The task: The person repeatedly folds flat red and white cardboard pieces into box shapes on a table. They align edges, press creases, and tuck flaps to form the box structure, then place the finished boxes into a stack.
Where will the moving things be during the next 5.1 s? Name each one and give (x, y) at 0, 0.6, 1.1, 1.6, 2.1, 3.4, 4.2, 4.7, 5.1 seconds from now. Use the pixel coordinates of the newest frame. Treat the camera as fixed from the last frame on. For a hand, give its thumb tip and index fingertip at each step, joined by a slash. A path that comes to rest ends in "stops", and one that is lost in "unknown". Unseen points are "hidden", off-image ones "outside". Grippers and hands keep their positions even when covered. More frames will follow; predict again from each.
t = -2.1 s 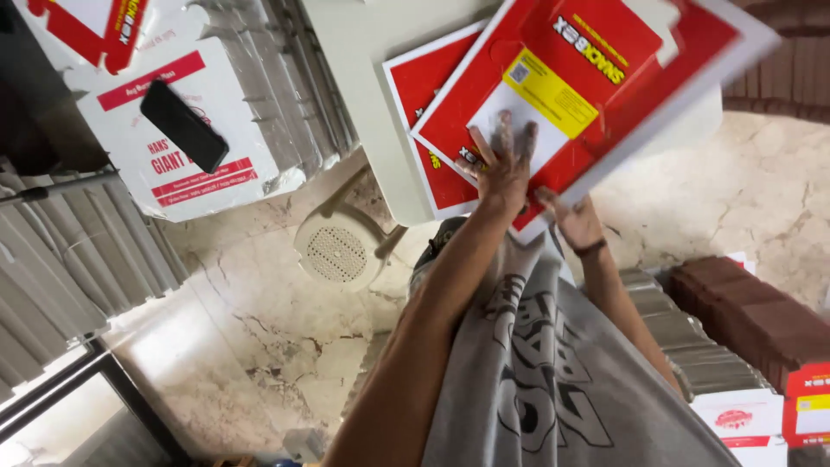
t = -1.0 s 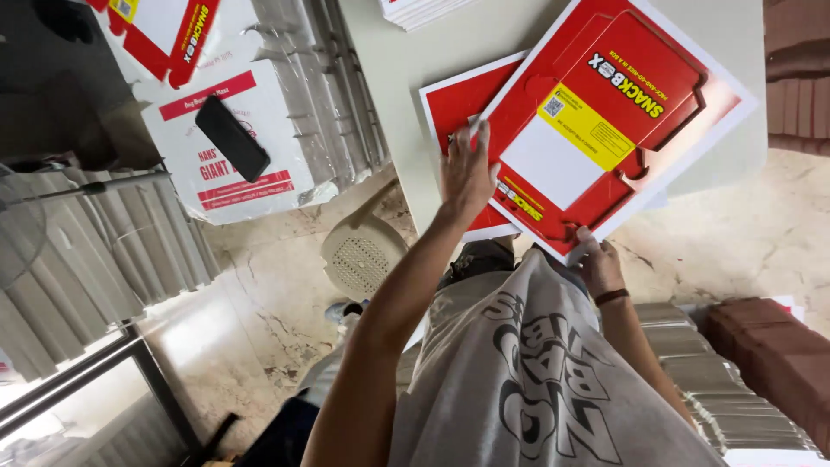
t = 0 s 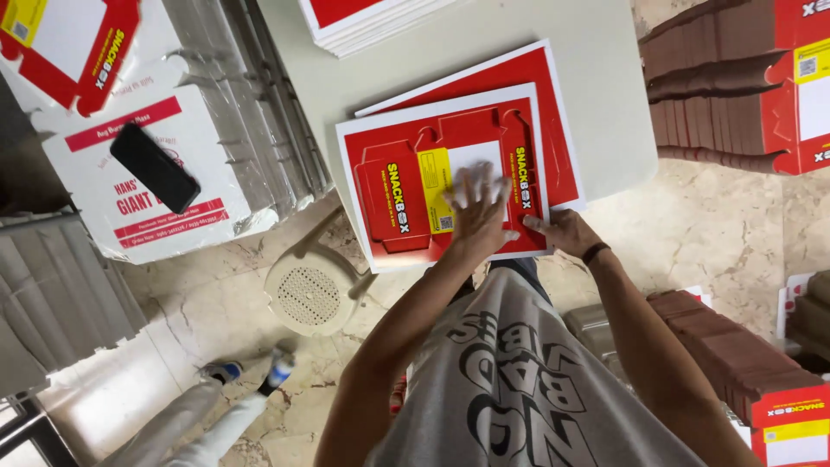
red Snackbox die-cut box blanks: (444, 182) (459, 181) (466, 173) (467, 173) (467, 168) (467, 181) stops
red and white cardboard offcut frames: hidden hidden hidden hidden hidden (441, 219) outside outside outside
left hand: (511, 231)/(507, 178) (530, 198)/(534, 146) (482, 233)/(482, 176) (466, 232)/(481, 174) (468, 226)/(480, 172) (340, 235)/(319, 205) outside outside outside
right hand: (522, 219)/(538, 232) (551, 208)/(563, 230) (512, 228)/(506, 240) (478, 234)/(485, 271) (493, 242)/(489, 267) (554, 216)/(561, 194) outside outside outside

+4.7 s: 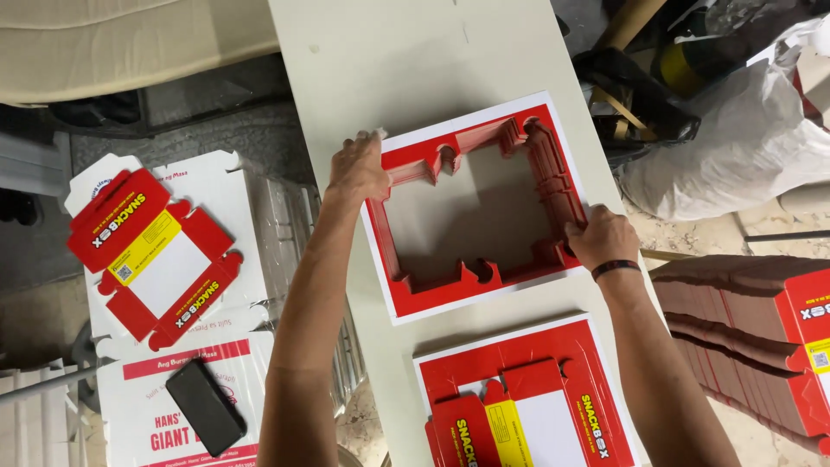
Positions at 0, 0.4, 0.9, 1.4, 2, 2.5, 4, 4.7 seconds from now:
red Snackbox die-cut box blanks: (521, 425) (521, 425) (521, 425) (521, 425) (521, 425) (521, 425) outside (829, 345)
red and white cardboard offcut frames: (477, 208) (482, 202) (496, 189) (480, 201) (470, 201) stops
left hand: (376, 179)/(380, 144) (377, 175)/(383, 140) (372, 172)/(384, 134) (390, 177)/(387, 132) (461, 131)/(470, 124) (463, 311)/(422, 281) (744, 296)/(776, 255) (706, 354)/(716, 307)
right hand: (581, 229)/(593, 224) (581, 217)/(593, 212) (599, 198)/(612, 190) (580, 209)/(599, 214) (583, 206)/(594, 209) (653, 338)/(650, 327) outside outside

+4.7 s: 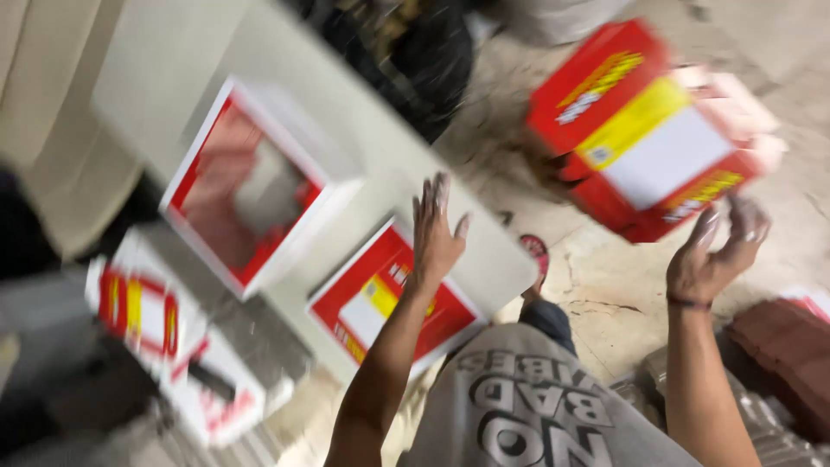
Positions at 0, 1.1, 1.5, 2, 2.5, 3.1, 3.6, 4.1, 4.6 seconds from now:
red Snackbox die-cut box blanks: (393, 305) (399, 302) (389, 306) (408, 312) (363, 361) (363, 348) (413, 329) (412, 329) (419, 327)
left hand: (468, 218)/(443, 178) (357, 393)/(351, 378) (359, 396)/(352, 380) (366, 394)/(360, 384) (254, 453)/(279, 428) (285, 449)/(280, 430) (419, 383)/(375, 365) (459, 350)/(428, 302) (448, 345)/(430, 298)
right hand: (709, 211)/(725, 199) (460, 301)/(475, 293) (426, 326)/(454, 304) (460, 347)/(474, 332) (392, 364)/(397, 353) (405, 354)/(400, 352) (483, 345)/(477, 342) (466, 365)/(472, 370) (454, 321)/(478, 335)

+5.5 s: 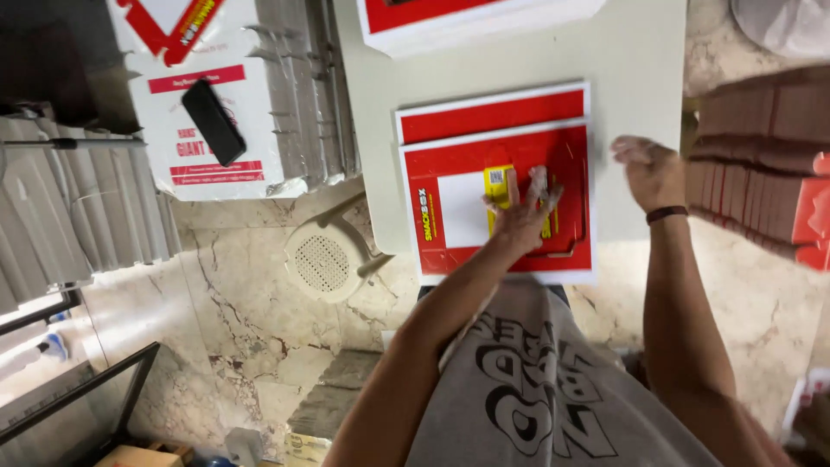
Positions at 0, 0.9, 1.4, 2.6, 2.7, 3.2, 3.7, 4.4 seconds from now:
red Snackbox die-cut box blanks: (499, 205) (517, 194) (516, 189) (528, 186) (527, 189) (531, 188) (473, 219) (482, 189)
left hand: (532, 240)/(560, 189) (514, 238)/(547, 209) (484, 230)/(531, 209) (448, 201)/(489, 173) (449, 198)/(489, 170) (455, 181)/(457, 143) (454, 291)/(460, 301) (530, 248)/(559, 200)
right hand: (612, 145)/(610, 160) (537, 251)/(534, 256) (496, 260)/(502, 249) (445, 270)/(449, 264) (434, 284)/(432, 280) (472, 269)/(469, 281) (619, 250)/(615, 244) (543, 245)/(564, 265)

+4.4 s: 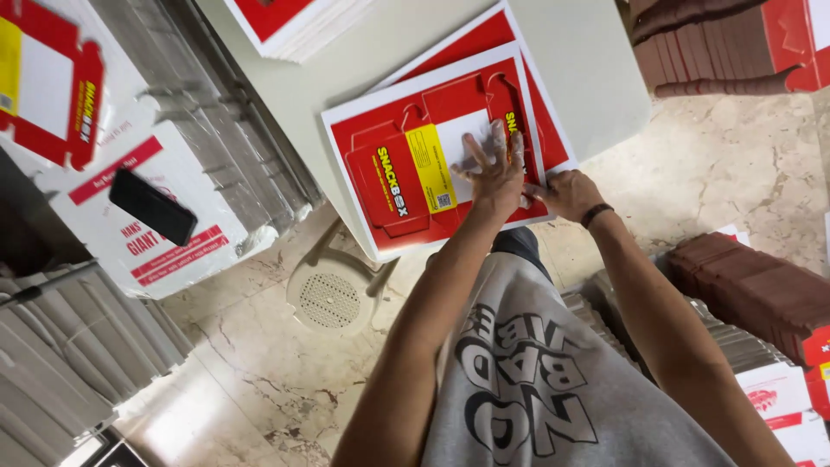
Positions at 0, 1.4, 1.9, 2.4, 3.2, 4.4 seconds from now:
red Snackbox die-cut box blanks: (438, 158) (478, 144) (486, 149) (487, 148) (469, 157) (468, 138)
left hand: (510, 196)/(517, 137) (494, 211)/(492, 149) (500, 203)/(500, 143) (502, 187)/(510, 132) (386, 146)/(379, 104) outside
right hand: (521, 187)/(550, 198) (550, 205)/(540, 219) (524, 199)/(509, 225) (515, 200)/(510, 240) (561, 170)/(574, 161) outside

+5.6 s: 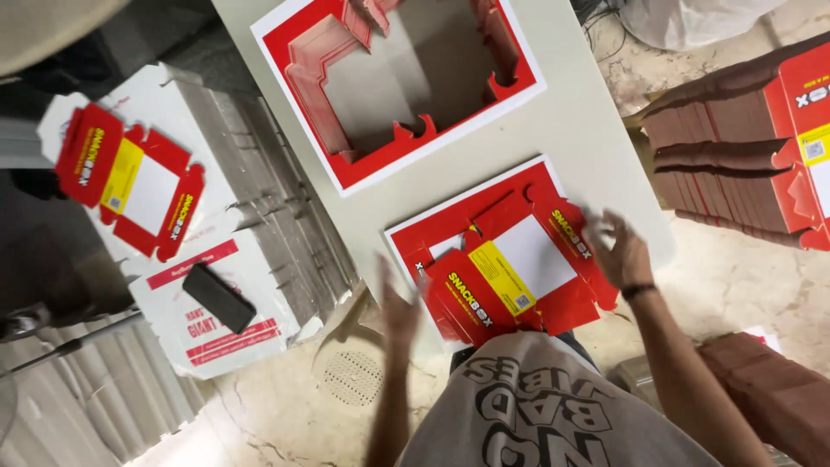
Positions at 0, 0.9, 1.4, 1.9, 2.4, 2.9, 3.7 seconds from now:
red Snackbox die-cut box blanks: (512, 272) (510, 301) (483, 308) (564, 275) outside outside outside
left hand: (426, 265)/(379, 246) (438, 332)/(430, 311) (401, 304)/(371, 275) (477, 261)/(461, 230) outside (759, 102)/(789, 44) (511, 263)/(481, 237)
right hand: (585, 224)/(604, 208) (596, 293)/(607, 272) (568, 313)/(562, 305) (656, 303)/(649, 287) outside outside (706, 241)/(703, 225)

